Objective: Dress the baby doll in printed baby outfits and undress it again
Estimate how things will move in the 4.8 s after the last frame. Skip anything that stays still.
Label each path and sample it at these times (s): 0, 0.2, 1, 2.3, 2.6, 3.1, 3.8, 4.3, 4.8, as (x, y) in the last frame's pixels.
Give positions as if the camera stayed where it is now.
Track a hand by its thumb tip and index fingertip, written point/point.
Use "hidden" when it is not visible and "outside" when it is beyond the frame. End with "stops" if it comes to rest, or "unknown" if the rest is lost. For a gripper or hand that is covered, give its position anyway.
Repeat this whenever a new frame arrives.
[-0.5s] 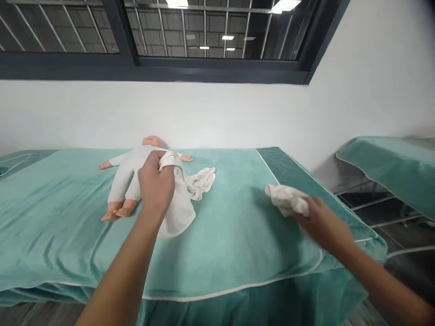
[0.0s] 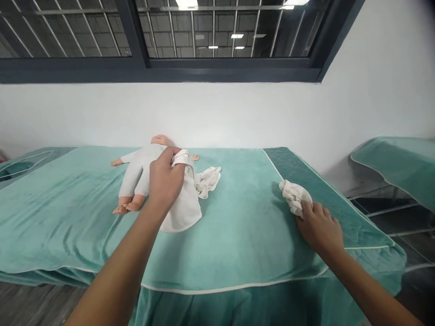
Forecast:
white printed baby shirt: (186, 195) (185, 195) (192, 186) (226, 187) (226, 200) (219, 203) (218, 186) stops
crumpled off-white baby garment: (296, 198) (295, 199) (312, 218) stops
left hand: (183, 157)/(186, 160) (184, 158)/(187, 160) (165, 145)/(173, 137) (171, 162)/(173, 157) (185, 173)/(174, 174) (206, 188)/(205, 184) (208, 169)/(203, 163) (207, 167)/(202, 160) (208, 169)/(203, 167)
right hand: (300, 212)/(304, 206) (298, 214)/(302, 200) (220, 175)/(223, 177) (289, 162)/(271, 159) (273, 171)/(263, 169) (227, 186)/(232, 180) (226, 169)/(233, 161) (230, 169)/(232, 158) (228, 169)/(231, 164)

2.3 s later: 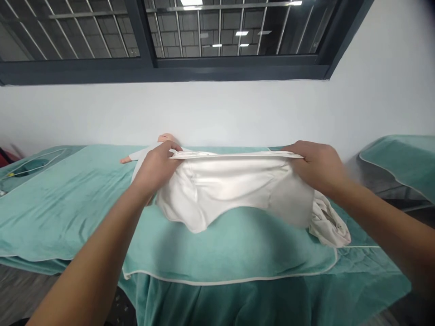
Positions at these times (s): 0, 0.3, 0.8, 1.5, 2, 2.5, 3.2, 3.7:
white printed baby shirt: (232, 183) (232, 196) (224, 200) (223, 184) stops
left hand: (180, 158)/(182, 154) (192, 170)/(181, 171) (211, 185)/(211, 181) (213, 166)/(208, 161) (212, 164)/(207, 158) (213, 167)/(208, 165) (214, 177)/(207, 171) (206, 181)/(208, 177)
right hand: (296, 159)/(278, 156) (279, 168)/(269, 167) (233, 184)/(237, 178) (231, 167)/(238, 159) (235, 167)/(237, 156) (233, 167)/(236, 162) (229, 177)/(232, 170) (231, 185)/(234, 175)

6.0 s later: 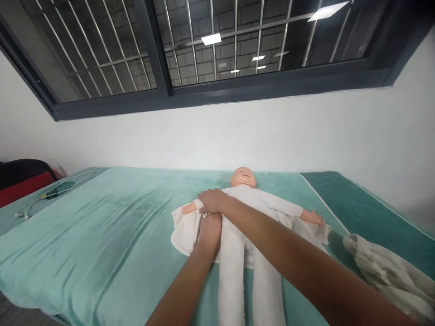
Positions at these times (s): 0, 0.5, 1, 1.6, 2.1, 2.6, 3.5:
baby doll with white cloth body: (247, 206) (252, 218) (254, 216) (253, 217) (252, 219) (238, 215) (238, 215)
white printed baby shirt: (197, 231) (214, 236) (211, 237) (215, 238) (217, 230) (280, 248) (275, 246)
left hand: (215, 219)/(222, 219) (196, 207)/(197, 207) (198, 207)/(199, 211) (208, 206)/(210, 210) (210, 200)/(211, 208) (223, 181)/(222, 190) (224, 198)/(231, 189)
right hand: (200, 212)/(201, 204) (205, 209)/(210, 203) (203, 211)/(213, 206) (216, 198)/(217, 196) (274, 200)/(279, 199) (256, 204)/(254, 192) (256, 206)/(253, 195)

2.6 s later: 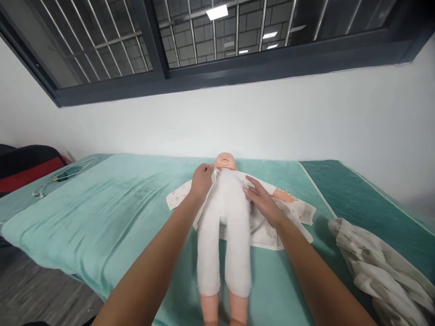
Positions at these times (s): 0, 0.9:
left hand: (213, 165)/(212, 174) (214, 182)/(221, 173)

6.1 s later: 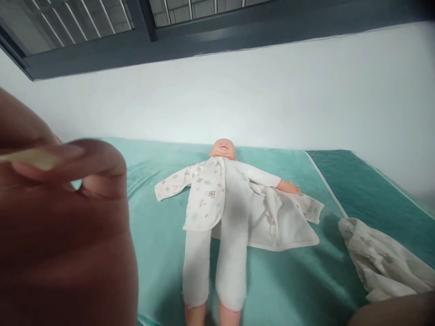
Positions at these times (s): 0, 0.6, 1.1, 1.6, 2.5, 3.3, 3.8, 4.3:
baby doll with white cloth body: (222, 195) (222, 195) (222, 195) (219, 187) (215, 188) (216, 189) (213, 188) (218, 189)
white printed baby shirt: (228, 201) (228, 201) (226, 199) (250, 209) hidden (249, 196) (247, 191) (230, 186)

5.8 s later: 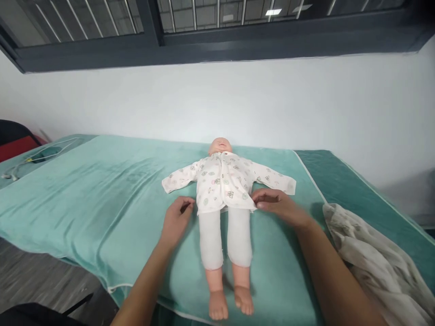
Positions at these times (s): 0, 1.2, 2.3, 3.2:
left hand: (192, 204)/(195, 203) (193, 219)/(195, 220) (189, 216)/(191, 221) (158, 186)/(162, 174)
right hand: (256, 205)/(253, 203) (264, 219)/(262, 208) (260, 220)/(255, 207) (291, 176)/(291, 170)

